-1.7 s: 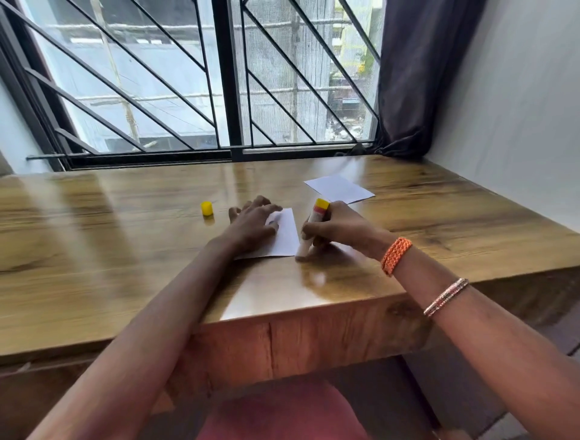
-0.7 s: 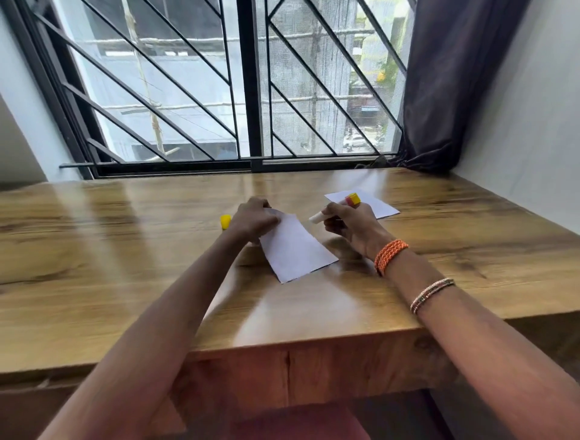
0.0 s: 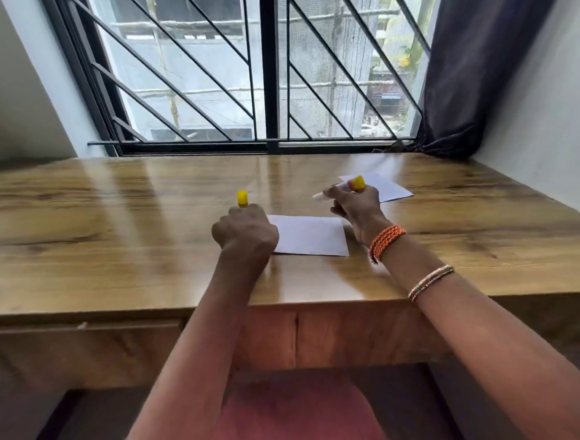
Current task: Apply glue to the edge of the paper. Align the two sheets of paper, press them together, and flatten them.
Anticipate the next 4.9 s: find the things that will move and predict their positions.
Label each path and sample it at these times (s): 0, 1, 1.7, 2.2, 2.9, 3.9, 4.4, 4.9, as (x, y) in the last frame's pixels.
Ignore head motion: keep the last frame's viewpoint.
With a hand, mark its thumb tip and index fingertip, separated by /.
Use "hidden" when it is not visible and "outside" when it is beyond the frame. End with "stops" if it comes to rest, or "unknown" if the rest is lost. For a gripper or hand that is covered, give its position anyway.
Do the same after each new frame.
glue stick with yellow base: (340, 189) (353, 201) (355, 209) (360, 220) (360, 231) (307, 170) (292, 176) (285, 178)
left hand: (258, 222)/(246, 214) (313, 237)/(318, 223) (313, 236)/(318, 220) (313, 237)/(318, 221) (312, 239)/(313, 216) (265, 190)/(277, 179) (259, 188)/(272, 182) (263, 188)/(274, 187)
right hand: (324, 190)/(334, 189) (343, 211)/(347, 207) (346, 220)/(348, 217) (352, 231)/(354, 229) (351, 240)/(359, 234) (304, 177)/(302, 170) (286, 189)/(289, 181) (277, 187)/(285, 179)

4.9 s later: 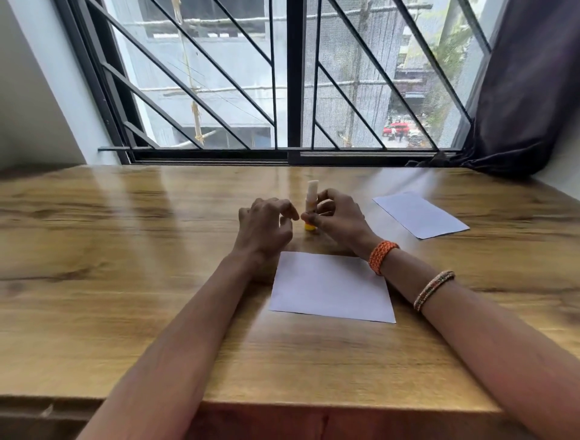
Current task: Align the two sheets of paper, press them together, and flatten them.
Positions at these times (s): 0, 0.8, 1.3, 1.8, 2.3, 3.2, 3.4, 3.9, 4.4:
white paper sheet: (420, 214) (418, 215) (418, 216) (432, 199) (362, 253) (334, 270) (333, 271) (331, 273) (326, 272)
left hand: (285, 216)/(298, 215) (382, 199)/(382, 194) (403, 198)/(391, 200) (381, 187)/(379, 194) (310, 246)/(301, 254) (265, 266)/(278, 252) stops
right hand: (301, 215)/(311, 204) (434, 212)/(451, 205) (437, 204)/(440, 207) (467, 182)/(474, 189) (395, 241)/(405, 249) (365, 265)/(381, 274) (359, 266)/(376, 270) (357, 264)/(376, 271) (354, 265)/(368, 267)

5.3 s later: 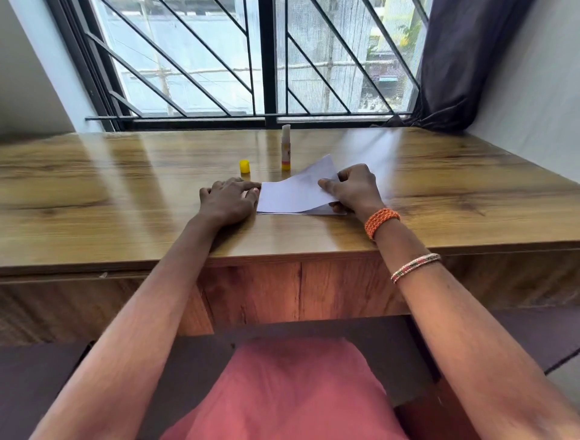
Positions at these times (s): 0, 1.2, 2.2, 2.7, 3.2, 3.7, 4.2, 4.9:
white paper sheet: (296, 192) (301, 180) (303, 184) (303, 184) (302, 186) (305, 176) (300, 183) (295, 184)
left hand: (256, 188)/(260, 183) (255, 190)/(260, 182) (256, 192)/(259, 183) (251, 185)/(259, 182) (261, 186)/(255, 182) (260, 188)/(241, 173) (256, 186)/(246, 181) (253, 189)/(252, 187)
right hand: (320, 182)/(327, 188) (325, 173)/(328, 177) (327, 177)/(329, 183) (328, 180)/(330, 183) (327, 181)/(329, 184) (331, 175)/(335, 178) (324, 181)/(328, 185) (319, 182)/(321, 186)

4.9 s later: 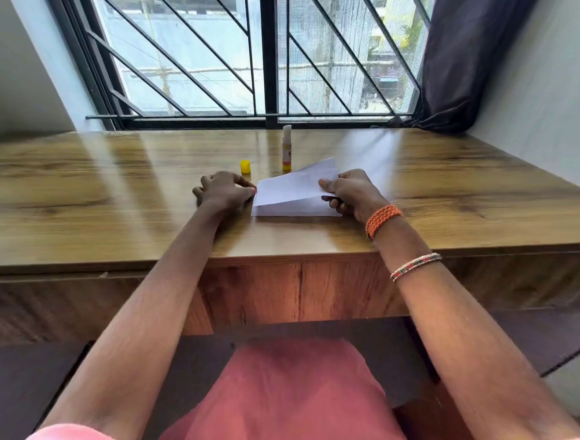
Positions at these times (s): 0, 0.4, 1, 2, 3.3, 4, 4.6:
white paper sheet: (295, 185) (294, 186) (293, 190) (289, 199) stops
left hand: (254, 189)/(252, 188) (255, 189)/(253, 188) (253, 187)/(249, 186) (268, 194)/(250, 187) (263, 191)/(266, 180) (265, 193)/(267, 180) (249, 208)/(250, 176)
right hand: (320, 182)/(322, 187) (319, 183)/(321, 188) (317, 182)/(319, 188) (313, 189)/(328, 191) (299, 193)/(323, 181) (279, 216)/(306, 200) (271, 217)/(288, 198)

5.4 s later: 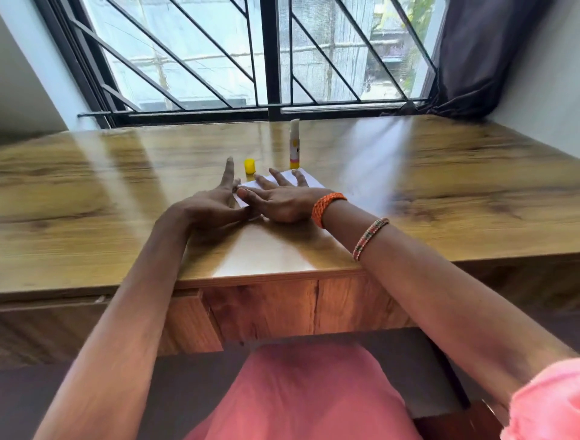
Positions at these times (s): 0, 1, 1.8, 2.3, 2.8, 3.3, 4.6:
white paper sheet: (283, 189) (320, 216) (439, 191) (447, 195) (441, 197) (431, 201) (469, 151)
left hand: (267, 214)/(234, 156) (297, 198)/(288, 191) (404, 210)/(420, 209) (426, 211)/(408, 218) (407, 211)/(390, 185) (396, 190)/(393, 191) (409, 155)/(422, 145)
right hand: (241, 193)/(240, 183) (303, 206)/(305, 163) (465, 206)/(429, 189) (480, 217)/(443, 190) (469, 215)/(438, 197) (458, 216)/(430, 195) (481, 161)/(475, 148)

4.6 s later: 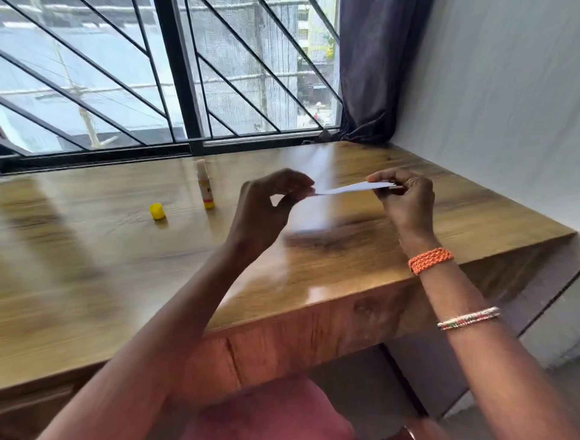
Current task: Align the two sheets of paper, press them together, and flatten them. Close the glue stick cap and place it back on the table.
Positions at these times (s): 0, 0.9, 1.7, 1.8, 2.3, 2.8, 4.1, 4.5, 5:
glue stick with yellow base: (205, 185) (205, 185) (208, 185) (205, 183) (169, 159) (171, 156) (169, 158) (164, 159) (167, 162)
white paper sheet: (352, 188) (330, 228) stops
left hand: (305, 192)/(313, 183) (267, 198)/(283, 188) (209, 191)/(206, 193) (208, 188)/(206, 191) (177, 155)/(187, 158) (172, 144)/(191, 153) (171, 146)/(182, 161) stops
right hand: (375, 188)/(367, 178) (338, 191)/(342, 194) (205, 195)/(208, 191) (205, 191)/(206, 191) (181, 161)/(199, 170) (178, 157)/(199, 158) (190, 174)/(181, 158) (172, 166)/(181, 164) (170, 162)/(186, 164)

